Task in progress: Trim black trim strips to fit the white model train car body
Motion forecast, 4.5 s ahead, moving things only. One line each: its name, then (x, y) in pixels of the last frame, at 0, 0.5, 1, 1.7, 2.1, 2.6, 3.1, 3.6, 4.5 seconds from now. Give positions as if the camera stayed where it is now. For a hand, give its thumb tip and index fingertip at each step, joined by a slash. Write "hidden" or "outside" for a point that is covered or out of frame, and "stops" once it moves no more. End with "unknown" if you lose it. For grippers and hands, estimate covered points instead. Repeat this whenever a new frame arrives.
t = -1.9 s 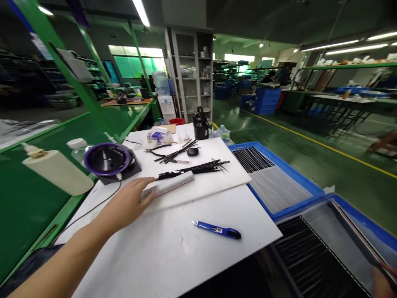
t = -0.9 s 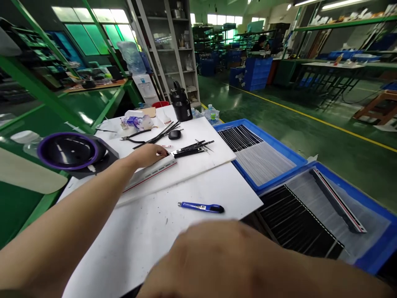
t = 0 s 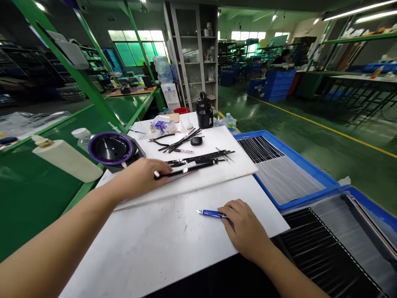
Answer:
blue utility knife: (216, 214) (217, 215) (218, 214) (244, 212) (239, 219) (247, 227) (201, 284) (204, 296) (198, 288)
black trim strip: (189, 169) (177, 203) (175, 211) (172, 227) (177, 272) (173, 275) outside outside outside
small bunch of black trim strips: (187, 170) (175, 203) (172, 204) (167, 205) stops
left hand: (169, 176)/(172, 175) (161, 209)/(165, 205) unknown
right hand: (227, 217)/(216, 212) (228, 217)/(218, 211) (228, 218)/(218, 213) (236, 212)/(234, 202) (225, 224)/(220, 225) (226, 244)/(222, 241) outside outside/(194, 281) outside/(185, 278)

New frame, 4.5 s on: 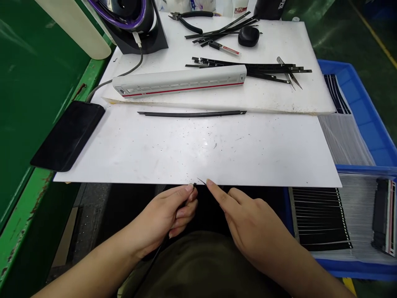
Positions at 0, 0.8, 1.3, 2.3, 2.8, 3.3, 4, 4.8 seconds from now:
blue utility knife: (216, 193) (218, 193) (224, 194) (219, 193) (219, 195) (222, 195) (220, 196) (231, 188)
black trim strip: (165, 238) (173, 226) (175, 225) (175, 225) (173, 229) (168, 237) (169, 235) (166, 236)
right hand: (230, 210)/(206, 183) (231, 208)/(205, 182) (231, 211)/(205, 183) (232, 208)/(206, 183) (231, 211)/(205, 184) (231, 209)/(207, 184) (230, 211)/(205, 185) (241, 204)/(220, 176)

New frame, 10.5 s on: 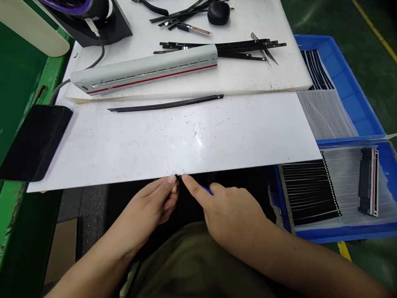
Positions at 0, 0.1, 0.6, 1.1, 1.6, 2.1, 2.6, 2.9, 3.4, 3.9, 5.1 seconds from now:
blue utility knife: (205, 190) (205, 190) (203, 187) (205, 190) (201, 185) (204, 188) (212, 178) (209, 180) (201, 184) (199, 185) (197, 185)
black trim strip: (151, 232) (150, 233) (149, 234) (150, 229) (149, 229) (147, 231) (148, 244) (149, 238) (148, 232) stops
left hand: (179, 176)/(170, 201) (179, 176)/(171, 200) (178, 176)/(172, 198) (176, 176)/(170, 201) (177, 175)/(172, 197) (177, 176)/(172, 196) (172, 183)/(179, 199) (174, 180)/(177, 199) (177, 176)/(176, 197) (177, 176)/(175, 199) (174, 178)/(173, 200)
right hand: (213, 203)/(185, 177) (212, 206)/(185, 178) (211, 200)/(187, 175) (213, 205)/(184, 177) (209, 199)/(184, 174) (213, 202)/(184, 176) (220, 189)/(197, 163) (217, 193)/(193, 168) (207, 195)/(183, 172) (208, 199)/(182, 174) (209, 199)/(182, 174)

